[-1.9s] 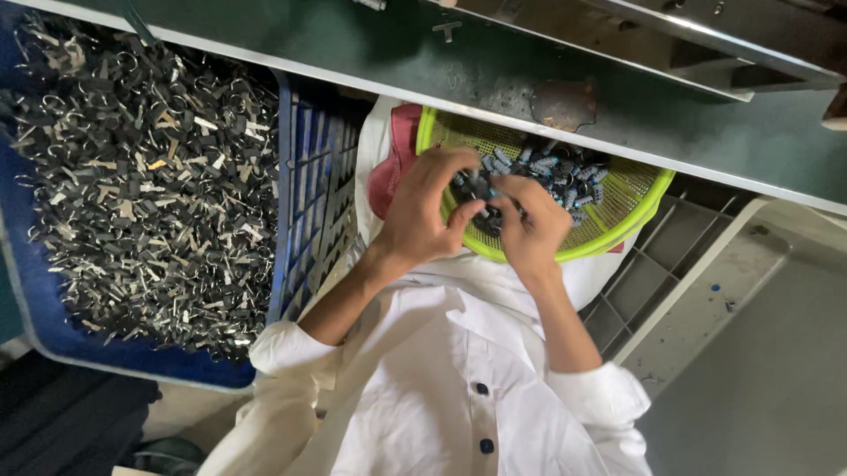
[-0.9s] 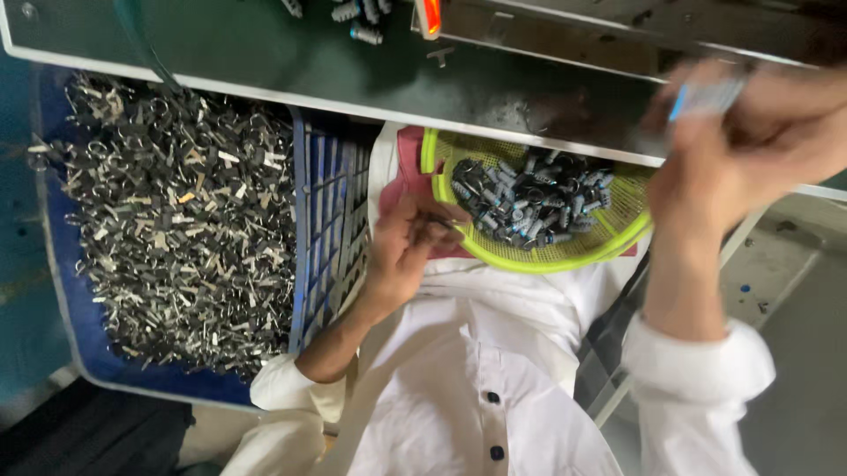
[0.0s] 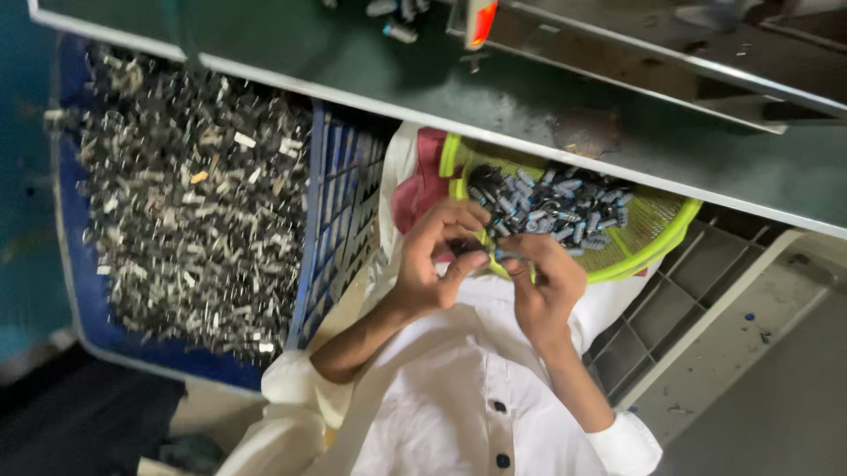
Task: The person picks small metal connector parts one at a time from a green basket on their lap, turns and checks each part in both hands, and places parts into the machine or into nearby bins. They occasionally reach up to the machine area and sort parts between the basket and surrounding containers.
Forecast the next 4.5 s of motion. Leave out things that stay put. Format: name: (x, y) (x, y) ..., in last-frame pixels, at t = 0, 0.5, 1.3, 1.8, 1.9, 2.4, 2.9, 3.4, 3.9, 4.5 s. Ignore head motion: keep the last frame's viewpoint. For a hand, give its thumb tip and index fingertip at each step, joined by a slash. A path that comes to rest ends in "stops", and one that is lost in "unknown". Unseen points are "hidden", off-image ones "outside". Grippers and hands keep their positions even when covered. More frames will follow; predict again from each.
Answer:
grey lock cylinder with blue cap: (504, 254) (537, 235) hidden hidden hidden hidden hidden hidden hidden hidden
grey lock cylinder with blue cap: hidden hidden hidden hidden (534, 232) (524, 228) (542, 222) (541, 242) (542, 252) (589, 241)
black-headed keys on ring: (464, 246) (397, 261) hidden hidden hidden hidden hidden hidden hidden hidden
black-headed keys on ring: hidden hidden hidden hidden hidden hidden (464, 215) (497, 243) (500, 250) (469, 241)
left hand: (483, 254)/(479, 237) (414, 244)/(421, 229) (486, 208)/(494, 192) (477, 205)/(497, 184) (485, 197)/(504, 183) (484, 195)/(490, 180) (475, 239)/(489, 210) (520, 247)/(517, 235) (523, 253)/(522, 249) (499, 245)/(492, 253)
right hand: (505, 247)/(509, 239) (525, 241)/(552, 235) (761, 19)/(771, 30) (538, 228)/(544, 218) (520, 235)/(539, 213) (520, 228)/(533, 209) (559, 222)/(558, 220) (550, 240)/(549, 235) (537, 256)/(567, 255) (590, 241)/(607, 237)

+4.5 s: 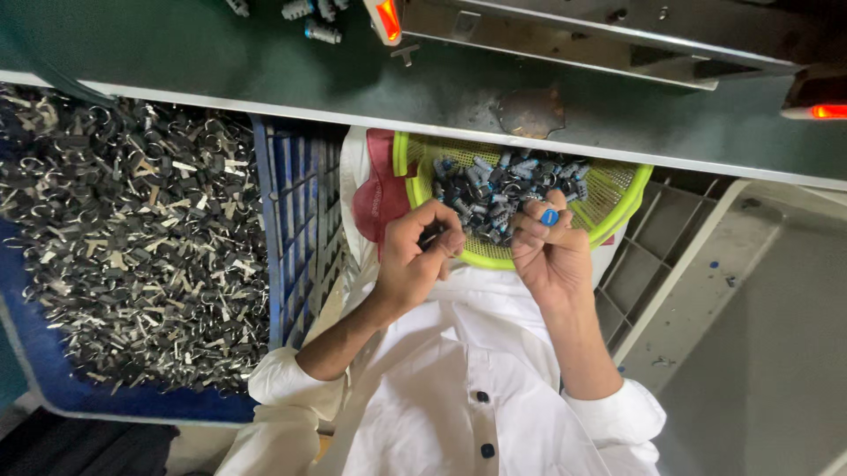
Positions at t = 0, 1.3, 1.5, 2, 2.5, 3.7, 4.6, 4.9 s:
grey lock cylinder with blue cap: hidden (497, 241) (498, 233) (487, 234) (517, 214) outside hidden hidden
grey lock cylinder with blue cap: hidden hidden hidden hidden hidden (483, 211) (530, 211) (498, 239)
black-headed keys on ring: hidden (468, 238) (453, 237) (430, 240) (394, 271) hidden hidden hidden
left hand: (462, 235)/(456, 244) (449, 255)/(441, 222) (475, 248)/(475, 233) (460, 248)/(456, 232) (419, 264)/(416, 258) (471, 209)/(474, 201) (315, 268)/(365, 311) (478, 264)/(464, 244)
right hand: (550, 217)/(565, 210) (485, 235)/(492, 226) (500, 236)/(519, 227) (484, 234)/(503, 231) (503, 226)/(529, 213) (500, 230)/(523, 197) (518, 218)/(536, 204) (495, 250)/(505, 223)

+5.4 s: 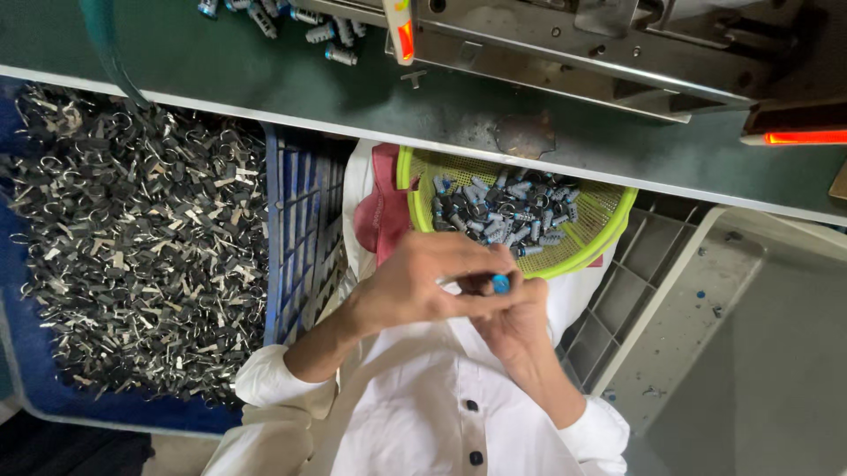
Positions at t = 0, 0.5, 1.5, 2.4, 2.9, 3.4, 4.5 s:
grey lock cylinder with blue cap: hidden hidden hidden (475, 223) (453, 213) (561, 155) hidden
left hand: (494, 305)/(502, 271) (499, 300)/(508, 268) (512, 209)/(502, 202) (458, 203)/(459, 189) (431, 198)/(420, 193) (438, 219)/(450, 230) (474, 245)/(466, 229)
right hand: (505, 270)/(495, 264) (510, 276)/(506, 272) (537, 51)/outside (497, 236)/(500, 232) (479, 226)/(500, 232) (566, 163)/(594, 161) (483, 234)/(489, 229)

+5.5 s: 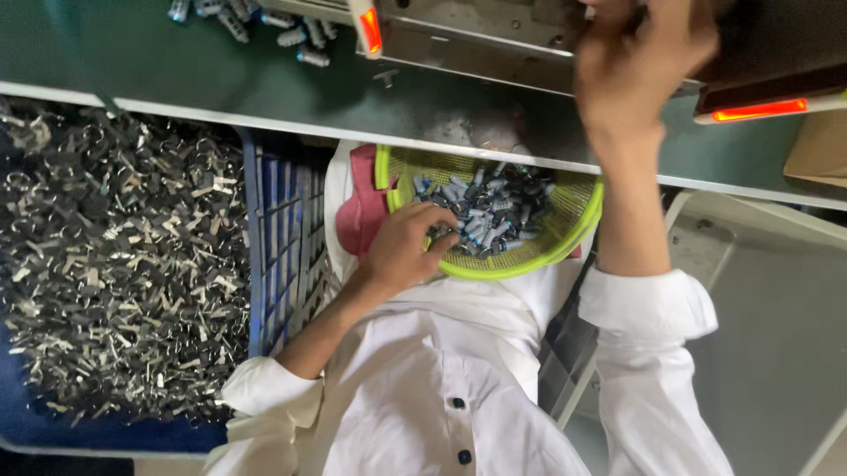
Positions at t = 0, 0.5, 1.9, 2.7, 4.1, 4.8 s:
grey lock cylinder with blue cap: hidden hidden (519, 225) outside (583, 1) hidden
grey lock cylinder with blue cap: hidden hidden hidden hidden (512, 216) outside
left hand: (450, 241)/(450, 228) (496, 213)/(506, 204) (471, 262)/(477, 255) (445, 237)/(443, 231) (324, 248)/(347, 248) (511, 193)/(506, 188)

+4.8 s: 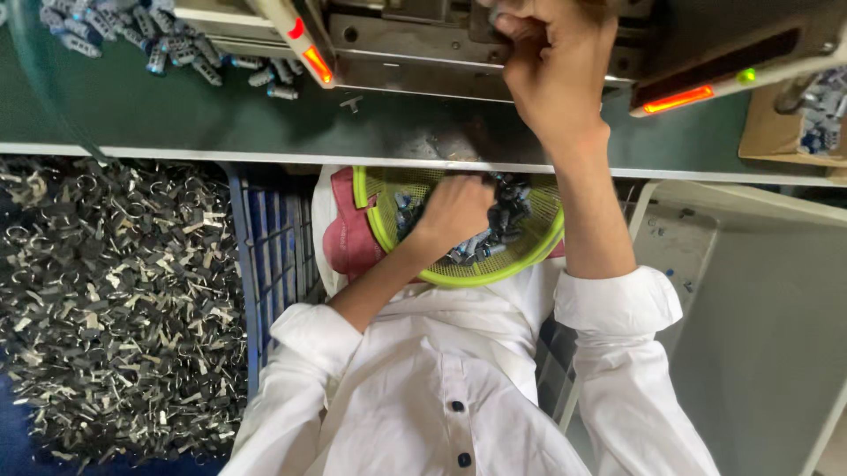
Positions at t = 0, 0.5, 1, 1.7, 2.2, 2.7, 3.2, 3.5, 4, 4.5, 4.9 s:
grey lock cylinder with blue cap: hidden (470, 260) (472, 247) (515, 188) outside (500, 16) (500, 16) hidden hidden hidden hidden
grey lock cylinder with blue cap: hidden hidden hidden (438, 248) (439, 245) (440, 243) (442, 241) (449, 233) (472, 227) (510, 7) (497, 15)
left hand: (489, 200)/(484, 196) (441, 273)/(463, 265) (457, 258)/(450, 248) (420, 244)/(427, 240) (403, 237)/(417, 256) (412, 233)/(424, 250) (431, 246)/(426, 231) (429, 242)/(420, 233) (368, 273)/(384, 259) (466, 219)/(465, 203) (511, 195)/(537, 169)
right hand: (521, 17)/(512, 3) (474, 252)/(471, 238) (482, 247)/(491, 241) (510, 189)/(537, 181) outside (524, 83)/(506, 76) (454, 247)/(462, 241) (456, 237)/(479, 225) (464, 234)/(484, 216) (528, 15)/(536, 7) (519, 27)/(515, 10)

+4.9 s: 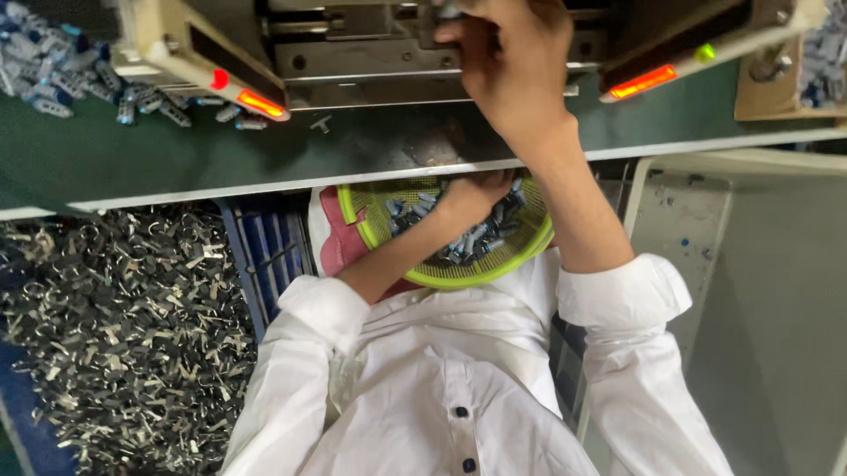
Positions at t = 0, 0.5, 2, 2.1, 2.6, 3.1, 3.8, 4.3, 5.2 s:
grey lock cylinder with blue cap: hidden (453, 248) (456, 4) (454, 7) hidden hidden hidden hidden hidden
grey lock cylinder with blue cap: hidden hidden hidden hidden (452, 235) (473, 238) hidden hidden hidden
left hand: (502, 185)/(525, 155) (448, 247)/(449, 236) (436, 194)/(449, 186) (438, 192)/(446, 188) (448, 245)/(444, 229) (457, 247)/(453, 241) (458, 216)/(445, 204) (452, 206)/(458, 199) (450, 250)/(447, 238)
right hand: (475, 18)/(464, 3) (452, 262)/(463, 220) (488, 10)/outside (486, 14)/outside (468, 240)/(470, 232) (479, 239)/(495, 231) (477, 11)/(471, 10) (495, 32)/(473, 32) (476, 246)/(489, 238)

